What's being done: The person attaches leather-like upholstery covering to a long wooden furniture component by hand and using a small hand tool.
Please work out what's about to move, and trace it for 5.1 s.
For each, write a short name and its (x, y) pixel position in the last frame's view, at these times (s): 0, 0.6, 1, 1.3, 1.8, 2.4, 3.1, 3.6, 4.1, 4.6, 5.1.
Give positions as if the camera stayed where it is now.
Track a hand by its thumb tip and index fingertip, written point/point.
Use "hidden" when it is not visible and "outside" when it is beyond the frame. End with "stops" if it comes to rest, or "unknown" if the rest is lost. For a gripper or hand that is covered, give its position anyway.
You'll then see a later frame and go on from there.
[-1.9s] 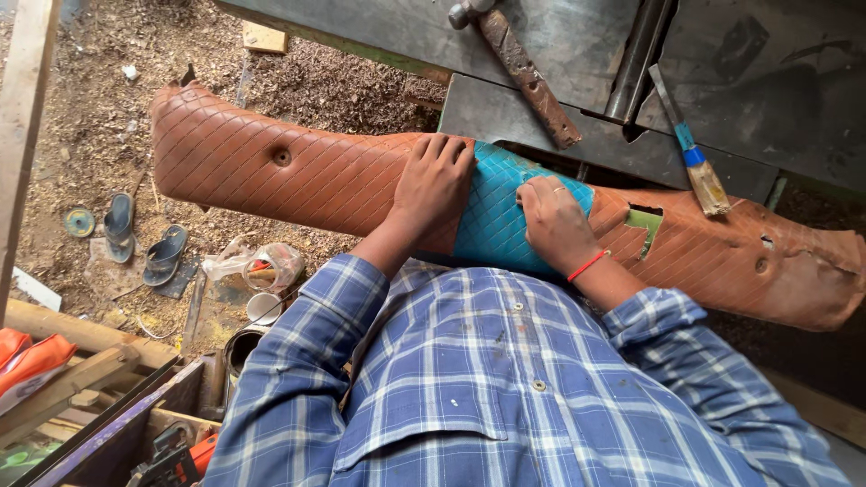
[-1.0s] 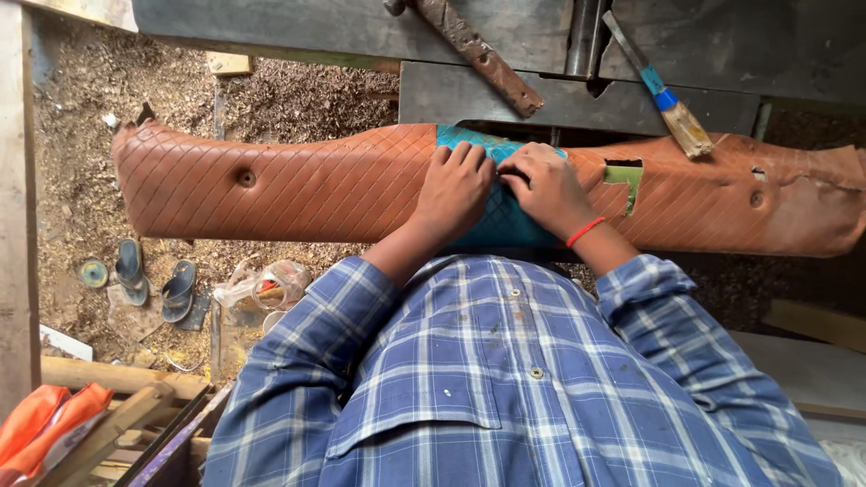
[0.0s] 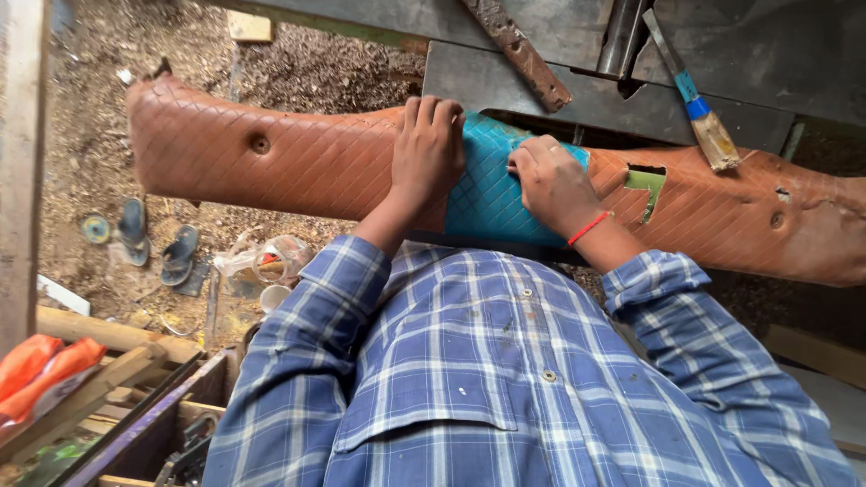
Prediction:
left hand: (462, 121)/(455, 112) (457, 138)/(456, 116) (456, 125)/(448, 98) (462, 116)/(451, 100) (485, 140)/(479, 122) (518, 164)/(521, 160) (521, 159)/(515, 150) (453, 114)/(435, 98) (450, 115)/(425, 97) (449, 119)/(422, 101) (452, 122)/(425, 106)
right hand: (516, 169)/(518, 165) (502, 159)/(509, 159) (516, 152)/(517, 150) (513, 156)/(509, 151) (545, 150)/(548, 140) (559, 159)/(566, 146) (558, 159)/(564, 145) (528, 160)/(532, 157) (511, 161)/(506, 167) (513, 158)/(516, 151) (513, 158)/(516, 160)

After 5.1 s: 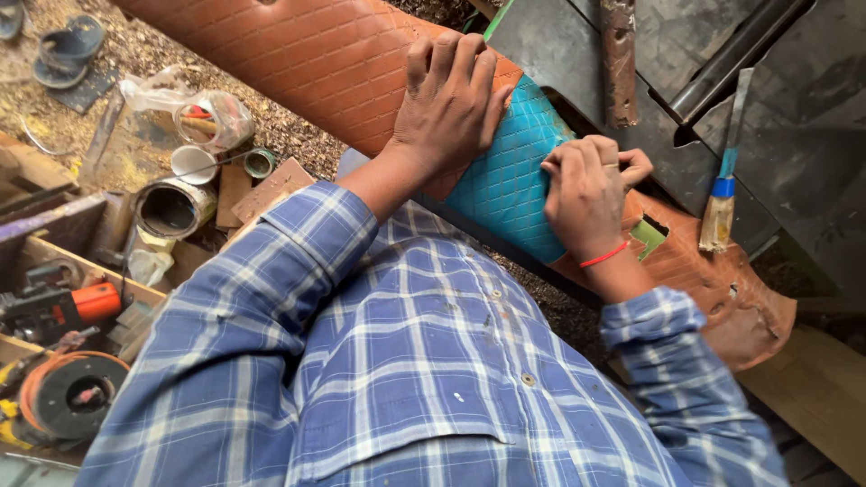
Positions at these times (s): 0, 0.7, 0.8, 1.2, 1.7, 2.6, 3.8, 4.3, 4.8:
left hand: (508, 89)/(488, 53) (517, 148)/(517, 122) (528, 169)/(530, 143) (518, 157)/(526, 148) (480, 73)/(489, 63) (477, 56)/(451, 25) (540, 156)/(546, 131) (546, 155)/(556, 146) (549, 156)/(559, 146)
right hand: (548, 161)/(551, 165) (575, 160)/(587, 143) (561, 159)/(577, 138) (542, 158)/(553, 142) (551, 156)/(560, 140) (548, 153)/(543, 153) (589, 153)/(601, 133) (578, 147)/(582, 136) (581, 146)/(581, 139)

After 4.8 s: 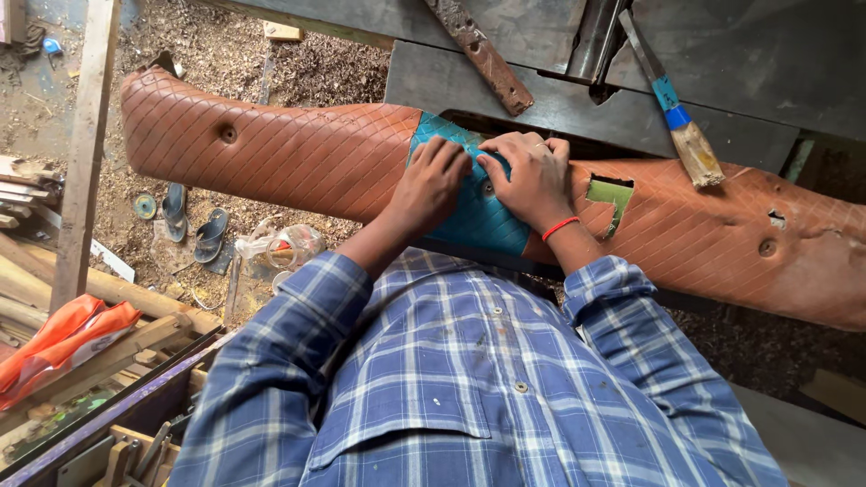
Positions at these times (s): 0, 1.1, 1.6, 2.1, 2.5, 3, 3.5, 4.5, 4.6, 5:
left hand: (464, 174)/(468, 163) (387, 114)/(363, 105) (396, 111)/(368, 102) (398, 113)/(369, 104) (451, 178)/(442, 158) (469, 177)/(471, 169) (465, 174)/(471, 165) (390, 88)/(369, 84) stops
right hand: (481, 156)/(484, 150) (464, 174)/(465, 173) (465, 165)/(463, 170) (465, 166)/(469, 169) (492, 168)/(497, 155) (488, 165)/(489, 155) (490, 165)/(491, 155) (467, 167)/(468, 172) (467, 170)/(472, 170) (480, 173)/(469, 175)

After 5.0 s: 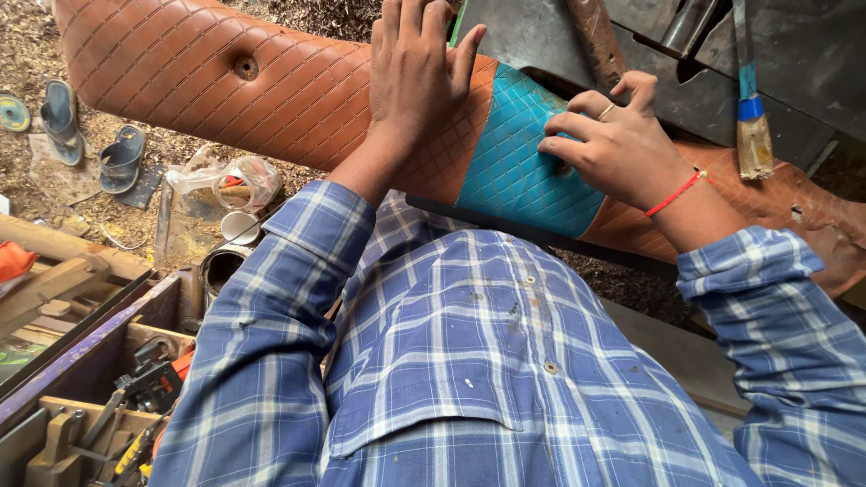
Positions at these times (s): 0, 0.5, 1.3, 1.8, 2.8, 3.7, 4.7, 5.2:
chisel with wooden handle and blue tape: (748, 87) (748, 87) (748, 87) (748, 87) (748, 87) (759, 84) (818, 255) (829, 379)
left hand: (480, 29)/(449, 5) (482, 30)/(448, 10) (481, 28)/(445, 13) (481, 28)/(442, 14) (551, 140)/(553, 88) (565, 149)/(560, 128) (580, 151)/(569, 118) (577, 132)/(574, 108)
right hand: (566, 150)/(551, 150) (559, 152)/(549, 151) (550, 145)/(560, 146) (556, 138)/(562, 143) (600, 129)/(595, 124) (738, 133)/(777, 114) (800, 288)/(808, 268) (818, 377)/(805, 365)

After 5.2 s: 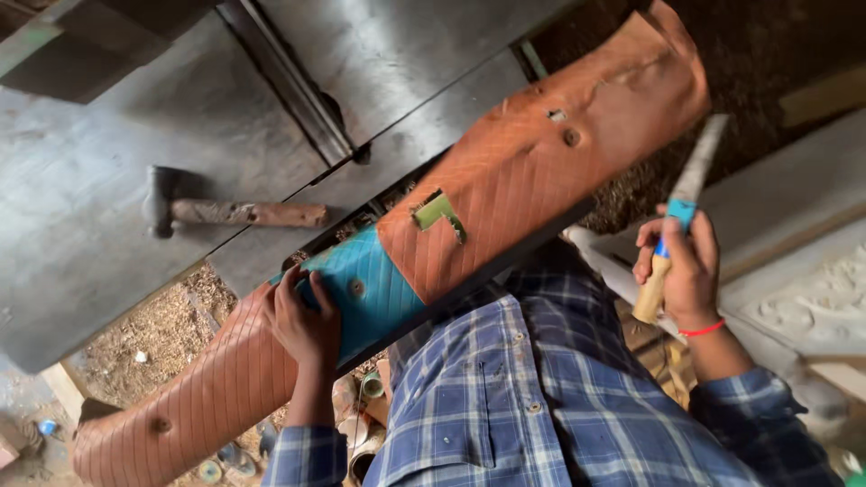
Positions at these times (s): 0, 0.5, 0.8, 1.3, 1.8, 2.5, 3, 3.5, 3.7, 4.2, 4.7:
chisel with wooden handle and blue tape: (679, 219) (616, 235) (593, 232) (562, 237) (559, 236) (556, 235) (553, 235) (546, 244) (544, 246) (548, 237) (543, 238)
left hand: (314, 274)/(297, 266) (452, 211)/(448, 185) (503, 161)/(504, 145) (505, 156)/(503, 146) (508, 158)/(502, 151) (510, 162)/(503, 156) (508, 165)/(502, 160) (506, 171)/(499, 164) (504, 172)/(500, 164) (487, 166)/(481, 166) (489, 167)/(480, 169)
right hand: (663, 230)/(655, 222) (605, 227)/(596, 219) (579, 225)/(564, 191) (548, 217)/(544, 191) (548, 215)/(546, 193) (543, 214)/(544, 195) (534, 212)/(534, 192) (534, 226)/(539, 197) (532, 231)/(539, 201) (539, 221)/(547, 192) (532, 221)/(542, 195)

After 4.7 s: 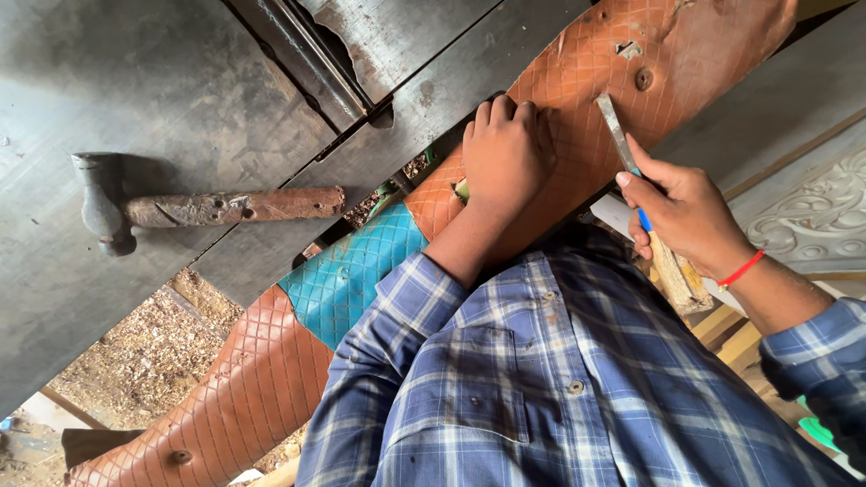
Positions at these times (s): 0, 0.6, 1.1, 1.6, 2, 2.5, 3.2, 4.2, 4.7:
chisel with wooden handle and blue tape: (641, 206) (650, 200) (645, 198) (644, 193) (634, 193) (618, 192) (616, 191) stops
right hand: (620, 183)/(619, 140) (603, 177)/(603, 172) (598, 154)/(630, 158) (592, 150)/(620, 173) (597, 157)/(618, 161) (581, 156)/(606, 166) (583, 158)/(606, 161) (578, 156)/(600, 168) (581, 155)/(596, 171)

